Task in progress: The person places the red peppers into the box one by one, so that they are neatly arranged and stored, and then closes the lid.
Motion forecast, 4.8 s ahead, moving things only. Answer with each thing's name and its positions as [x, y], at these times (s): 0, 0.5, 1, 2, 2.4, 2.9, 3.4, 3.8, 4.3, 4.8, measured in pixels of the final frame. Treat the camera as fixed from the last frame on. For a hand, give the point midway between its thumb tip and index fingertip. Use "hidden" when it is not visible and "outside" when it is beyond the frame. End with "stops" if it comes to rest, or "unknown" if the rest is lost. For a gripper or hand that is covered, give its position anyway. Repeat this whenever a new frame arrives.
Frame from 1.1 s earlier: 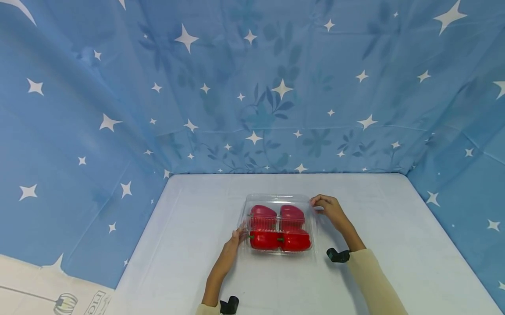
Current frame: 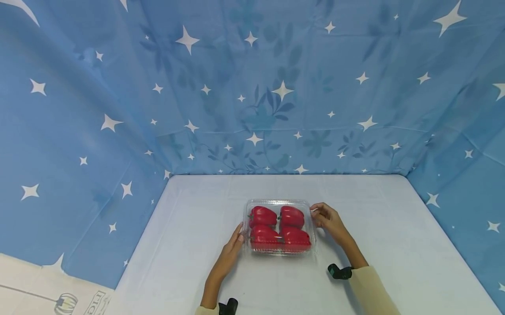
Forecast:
right hand: [315, 211] [316, 214] [316, 215] [321, 235] [320, 236] [320, 236] [320, 237] [321, 229] [316, 228] [316, 228]

